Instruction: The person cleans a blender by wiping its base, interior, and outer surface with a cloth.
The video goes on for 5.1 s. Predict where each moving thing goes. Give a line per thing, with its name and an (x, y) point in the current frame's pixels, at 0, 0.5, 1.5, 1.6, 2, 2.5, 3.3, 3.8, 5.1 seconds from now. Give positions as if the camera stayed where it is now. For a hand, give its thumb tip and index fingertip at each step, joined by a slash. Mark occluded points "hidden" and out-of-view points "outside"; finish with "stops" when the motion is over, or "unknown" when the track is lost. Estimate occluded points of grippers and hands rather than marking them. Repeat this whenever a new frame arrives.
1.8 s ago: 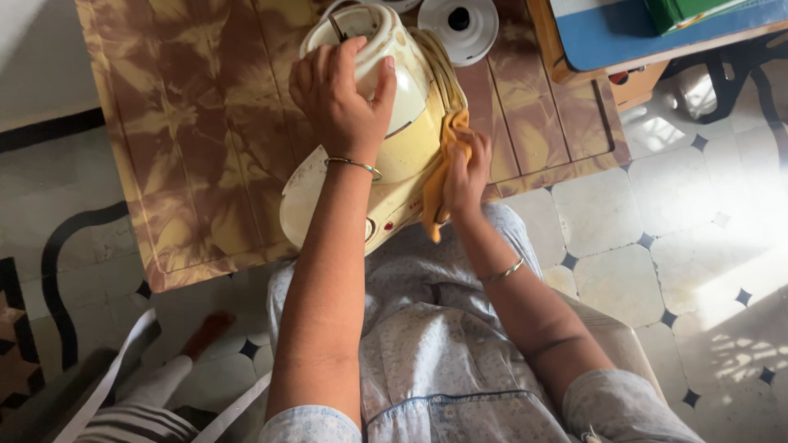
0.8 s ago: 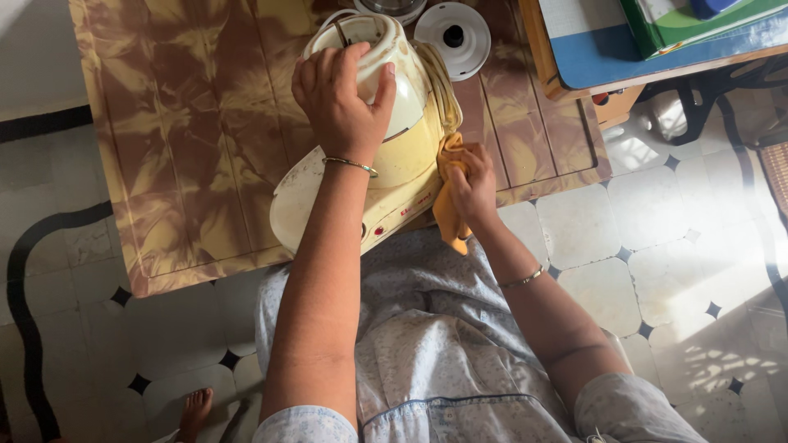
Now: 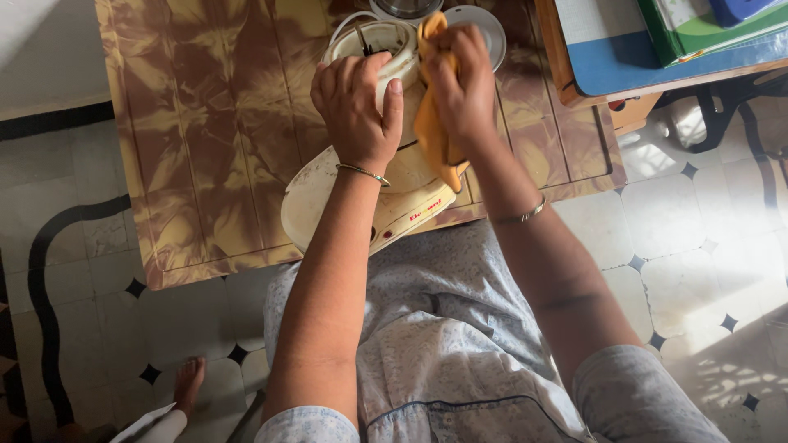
cream blender base: (388, 148) (391, 151) (395, 142) (394, 143) (396, 142) (394, 140) (392, 146) (401, 132) (412, 135)
orange cloth: (433, 111) (425, 109) (466, 135) (464, 132) (466, 148) (443, 150) (452, 115) (463, 165) (446, 199)
left hand: (398, 78)/(386, 56) (386, 78)/(385, 56) (358, 78)/(387, 54) (355, 78)/(384, 57) (365, 77)/(385, 57) (374, 83)/(389, 60) (372, 84)/(372, 51) (369, 75)/(379, 50) (426, 67)/(411, 49)
right hand: (429, 62)/(435, 48) (417, 57)/(419, 40) (390, 147)/(387, 129) (398, 155)/(394, 146) (421, 156)/(421, 153) (432, 137)/(438, 135) (391, 97)/(398, 83) (409, 194)/(401, 181) (460, 159)/(461, 151)

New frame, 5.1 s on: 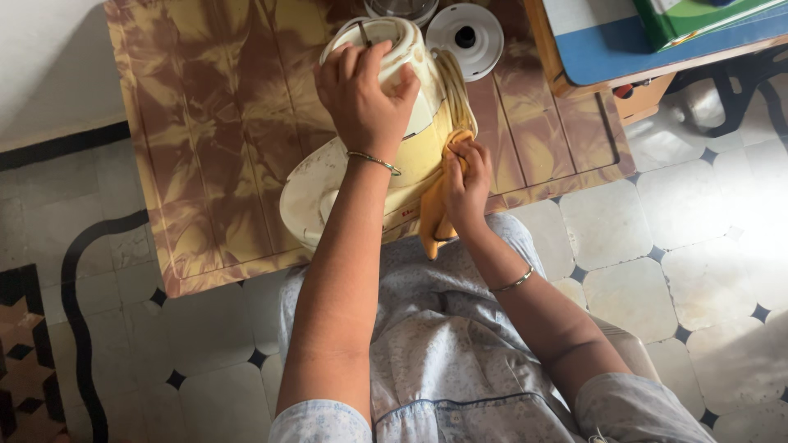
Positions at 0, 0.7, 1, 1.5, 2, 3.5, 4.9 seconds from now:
cream blender base: (396, 135) (394, 136) (381, 141) (388, 139) (384, 140) (376, 139) (382, 146)
orange cloth: (438, 197) (426, 202) (423, 124) (437, 196) (452, 180) (457, 155) (293, 140)
left hand: (406, 67)/(390, 50) (407, 69)/(387, 55) (402, 69)/(388, 57) (396, 67)/(382, 58) (389, 64)/(374, 51) (330, 64)/(381, 46) (278, 116)/(239, 74)
right hand: (450, 156)/(452, 148) (433, 165)/(444, 142) (418, 65)/(427, 34) (436, 169)/(446, 144) (412, 202)/(402, 191) (414, 188)/(393, 181) (380, 42)/(379, 60)

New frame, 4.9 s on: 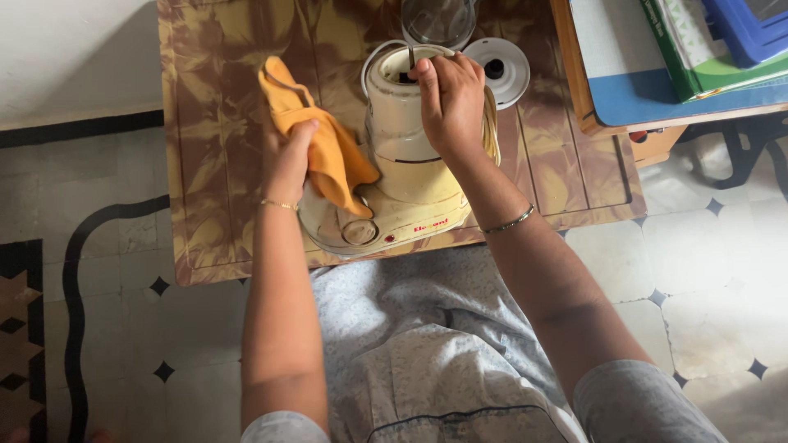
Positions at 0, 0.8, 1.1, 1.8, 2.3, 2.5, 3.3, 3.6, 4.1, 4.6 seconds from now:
orange cloth: (323, 143) (369, 155) (381, 157) (377, 187) (376, 188) (376, 208) (381, 193) (379, 173) (388, 176) (389, 214)
left hand: (313, 119)/(282, 76) (360, 102)/(362, 105) (413, 148)/(396, 136) (372, 128)/(364, 135) (428, 165)/(415, 142) (381, 167)/(368, 161) (365, 148)/(360, 145) (367, 118)/(365, 114) (364, 122)/(363, 114) (425, 199)/(408, 163)
right hand: (423, 62)/(416, 79) (422, 73)/(420, 89) (418, 68)/(421, 88) (415, 64)/(418, 84) (419, 65)/(414, 84) (420, 63)/(416, 86) (413, 67)/(419, 86) (412, 73)/(427, 94) stops

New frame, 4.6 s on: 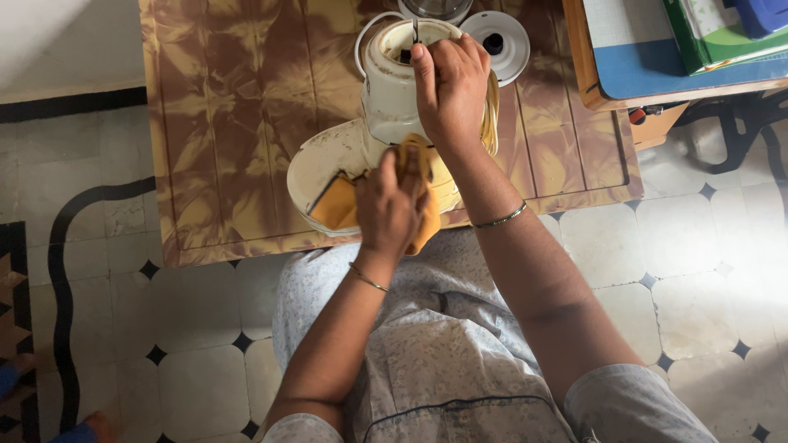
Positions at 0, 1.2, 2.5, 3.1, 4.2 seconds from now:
orange cloth: (389, 199) (377, 215) (432, 109) (517, 97) (461, 174)
left hand: (426, 184)/(409, 146) (407, 201)/(382, 162) (374, 42)/(374, 27) (431, 56)/(424, 42) (437, 51)/(421, 47)
right hand: (415, 45)/(429, 69) (410, 48)/(425, 63) (436, 38)/(423, 53) (565, 73)/(540, 48) (387, 203)/(385, 183)

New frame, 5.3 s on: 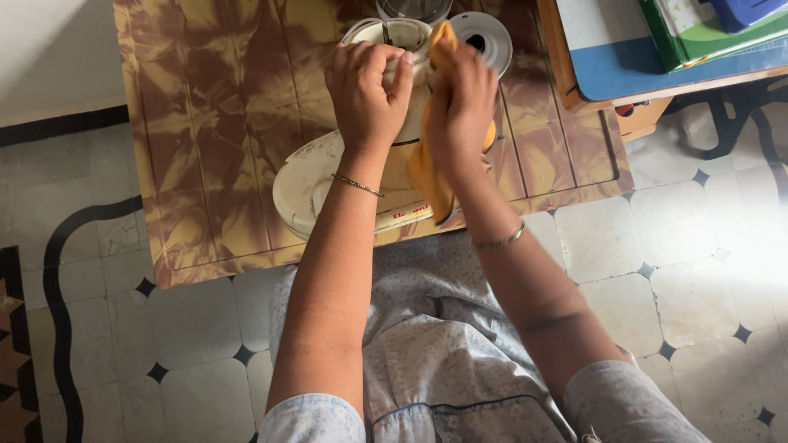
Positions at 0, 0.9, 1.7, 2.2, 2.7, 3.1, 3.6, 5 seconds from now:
cream blender base: (389, 140) (390, 135) (390, 139) (388, 139) (386, 139) (385, 139) (373, 142) (370, 146)
orange cloth: (431, 138) (435, 204) (432, 208) (454, 165) (446, 130) (457, 170) (462, 126) (460, 115)
left hand: (408, 54)/(397, 60) (393, 49)/(394, 54) (393, 54)/(396, 57) (388, 51)/(394, 57) (400, 57)/(399, 49) (391, 67)/(401, 48) (357, 67)/(399, 43) (355, 46)/(404, 44)
right hand: (440, 78)/(450, 45) (435, 174)/(452, 139) (438, 177)/(454, 143) (418, 167)/(421, 133) (434, 79)/(433, 36) (420, 173)/(411, 147) (390, 130)/(379, 106) (376, 117)/(363, 106)

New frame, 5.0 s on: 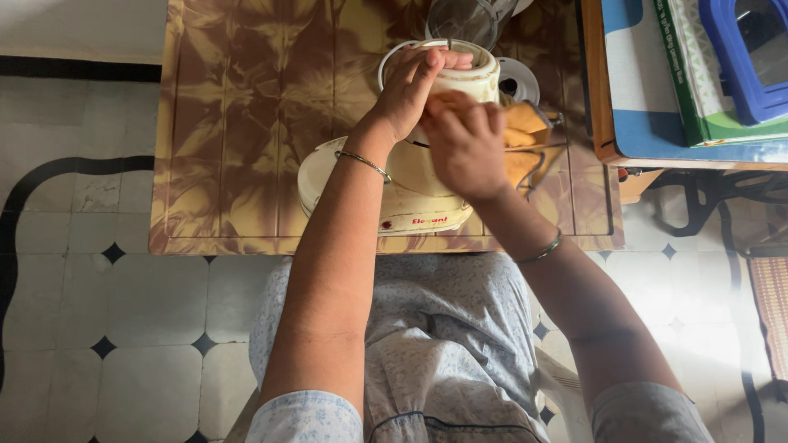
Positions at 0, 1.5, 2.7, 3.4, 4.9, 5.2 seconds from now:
cream blender base: (414, 148) (432, 150) (428, 148) (431, 144) (432, 160) (429, 184)
orange cloth: (507, 138) (488, 158) (478, 180) (472, 161) (441, 240) (488, 225)
left hand: (433, 54)/(465, 64) (458, 91)/(459, 75) (457, 91)/(456, 75) (457, 93)/(456, 76) (454, 108)/(451, 91) (486, 167)/(466, 139)
right hand: (429, 122)/(420, 109) (485, 126)/(491, 97) (453, 166)/(468, 134) (482, 111)/(489, 94) (470, 197)/(486, 172) (542, 185)/(549, 152)

